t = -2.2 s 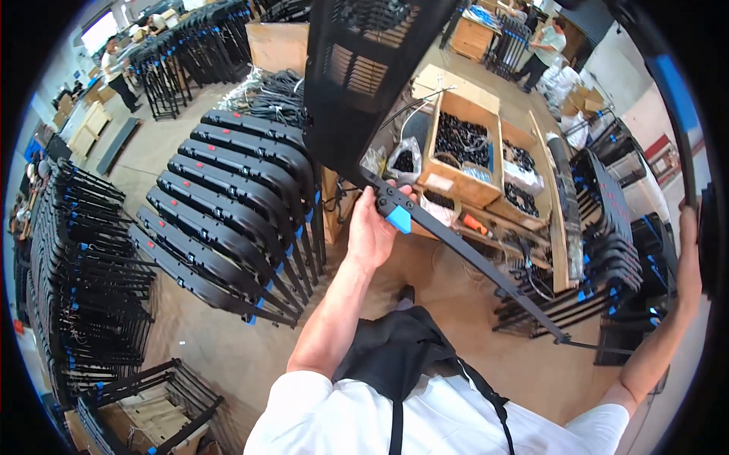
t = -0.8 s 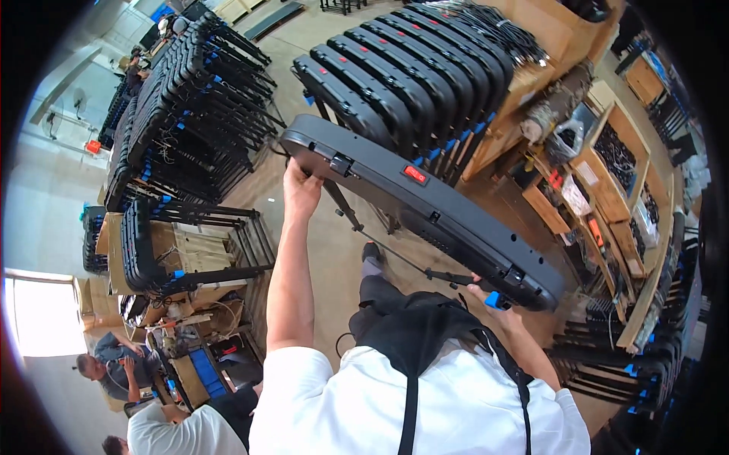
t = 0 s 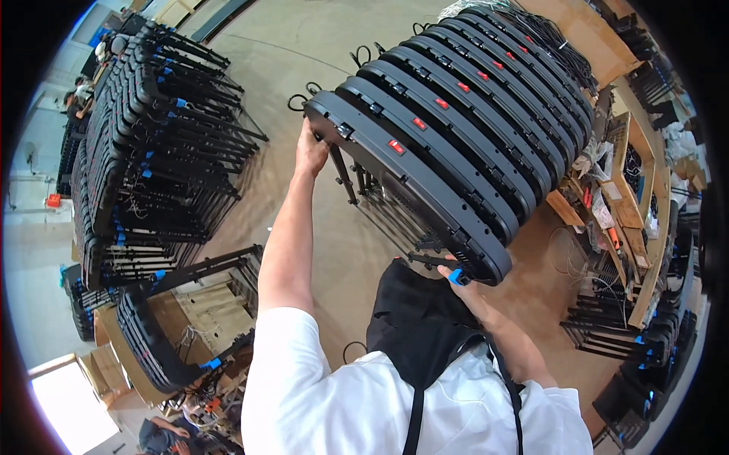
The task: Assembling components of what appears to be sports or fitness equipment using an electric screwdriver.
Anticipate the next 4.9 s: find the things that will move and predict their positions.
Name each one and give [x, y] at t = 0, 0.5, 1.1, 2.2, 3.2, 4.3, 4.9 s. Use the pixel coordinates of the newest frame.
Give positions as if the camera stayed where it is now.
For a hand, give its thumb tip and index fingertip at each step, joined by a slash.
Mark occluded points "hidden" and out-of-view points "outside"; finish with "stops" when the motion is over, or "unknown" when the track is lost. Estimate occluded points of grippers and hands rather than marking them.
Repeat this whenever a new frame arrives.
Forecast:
black frame with plastic housing and red switch: [408, 182] [406, 182] [446, 193] hidden hidden hidden hidden
black tubular frame with blue clips: hidden hidden hidden [654, 356] [659, 355] [630, 373] [649, 335]
left hand: [337, 137]/[326, 115] [336, 143]/[338, 141] [329, 149]/[308, 141] [508, 265]/[500, 262] [620, 271]/[614, 269] [636, 375]/[634, 366] [647, 332]/[643, 327]
right hand: [444, 267]/[450, 256] [445, 265]/[451, 252] [449, 271]/[453, 270] [522, 351]/[517, 351] [660, 335]/[655, 337] [588, 345]/[590, 340] [594, 342]/[594, 336]

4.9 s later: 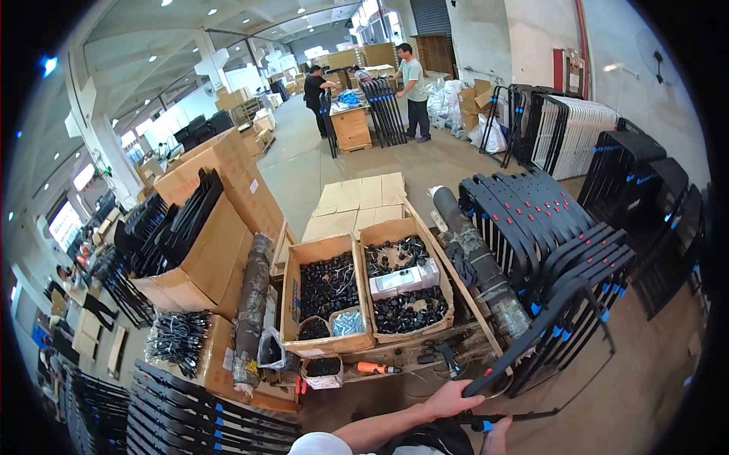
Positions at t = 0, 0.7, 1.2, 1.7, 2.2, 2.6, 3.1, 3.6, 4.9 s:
black tubular frame with blue clips: [541, 336] [336, 222] [318, 254] [360, 257] [369, 257] [374, 252] stops
black pneumatic drill with air hose: [444, 354] [444, 354] [444, 354] [444, 354] [440, 352] [434, 358] [478, 377] [534, 335] [525, 334]
left hand: [482, 397]/[473, 398] [261, 347]/[266, 353] [242, 360]/[243, 364] [238, 363]/[231, 362] [254, 351]/[254, 347] [360, 349]/[363, 347] [461, 325]/[466, 327] [545, 300]/[545, 308] [534, 310]/[534, 316]
right hand: [510, 407]/[500, 408] [533, 342]/[529, 353] [466, 324]/[465, 328] [444, 363]/[444, 360] [441, 354]/[454, 351] [442, 358]/[444, 358] [474, 390]/[483, 385] [526, 324]/[531, 331] [514, 334]/[515, 345]

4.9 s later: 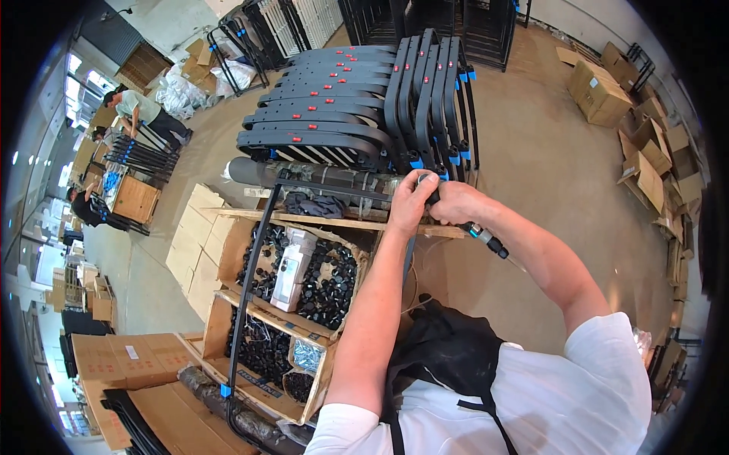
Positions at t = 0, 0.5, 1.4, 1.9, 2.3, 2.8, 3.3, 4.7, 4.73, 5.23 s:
black pneumatic drill with air hose: [447, 205] [449, 201] [259, 163] [261, 162] [262, 164] [264, 163] [262, 164] [230, 289] stops
left hand: [430, 177]/[435, 179] [435, 167]/[439, 171] [231, 153]/[238, 155] [237, 152]/[244, 153] [237, 155]/[245, 156] [238, 156]/[247, 158] [236, 154]/[245, 154] [198, 291]/[205, 287] stops
right hand: [436, 214]/[447, 219] [434, 210]/[443, 210] [251, 173]/[262, 169] [257, 170]/[268, 168] [258, 172]/[272, 169] [262, 176]/[273, 173] [263, 175]/[268, 174] [223, 308]/[233, 297] [224, 309]/[234, 298] [224, 309]/[232, 307]

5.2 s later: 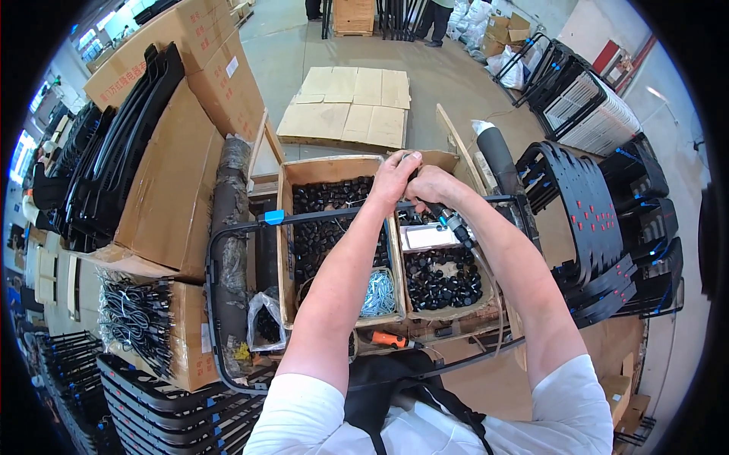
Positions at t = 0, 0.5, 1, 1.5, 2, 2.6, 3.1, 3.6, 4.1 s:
black pneumatic drill with air hose: [427, 193] [453, 229] [463, 390] [457, 399] [452, 400] [459, 398] [468, 401] [328, 330] [289, 280]
left hand: [416, 155]/[421, 161] [456, 188]/[456, 194] [478, 375]/[476, 373] [470, 383]/[470, 379] [463, 388]/[461, 382] [470, 390]/[468, 381] [478, 399]/[472, 387] [327, 308]/[333, 313] [283, 260]/[284, 270]
right hand: [409, 195]/[414, 204] [440, 231]/[447, 238] [449, 397]/[462, 396] [448, 404]/[461, 404] [443, 404]/[453, 397] [448, 404]/[451, 390] [448, 409]/[450, 385] [340, 356]/[337, 323] [295, 299]/[295, 271]

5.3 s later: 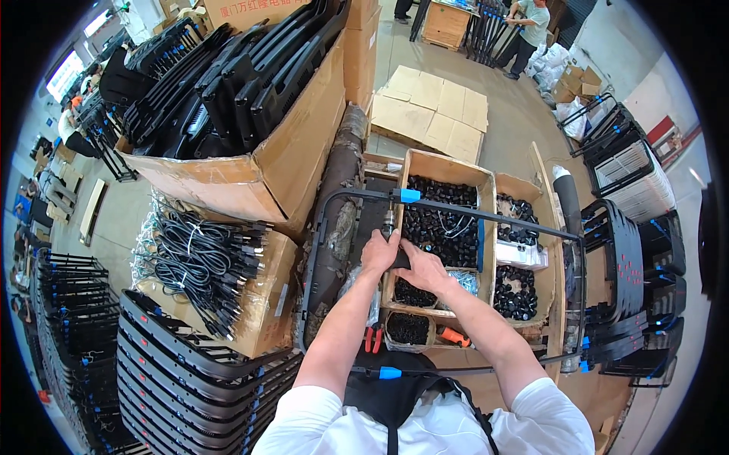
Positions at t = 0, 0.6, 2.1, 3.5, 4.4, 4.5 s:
black pneumatic drill with air hose: [394, 250] [394, 255] [410, 257] [410, 257] [430, 377] [424, 398]
left hand: [398, 232]/[380, 238] [400, 237]/[373, 238] [413, 241]/[390, 238] [415, 241]/[391, 236] [437, 361]/[423, 362] [434, 388]/[418, 388]
right hand: [397, 274]/[407, 239] [396, 277]/[400, 255] [414, 279]/[422, 248] [413, 278]/[415, 255] [428, 396]/[440, 374] [422, 415]/[433, 395]

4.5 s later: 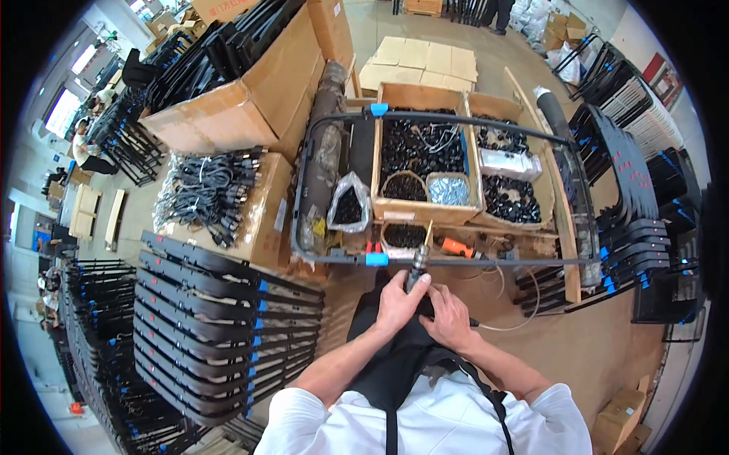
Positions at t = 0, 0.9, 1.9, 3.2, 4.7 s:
black pneumatic drill with air hose: [420, 293] [368, 325] [368, 313] [372, 323] [381, 312]
left hand: [426, 278]/[414, 285] [366, 303]/[368, 312] [368, 293]/[364, 300] [374, 305]/[376, 314] [383, 290]/[378, 298]
right hand: [423, 318]/[428, 287] [377, 342]/[379, 313] [376, 334]/[381, 303] [382, 346]/[384, 321] [389, 332]/[389, 308]

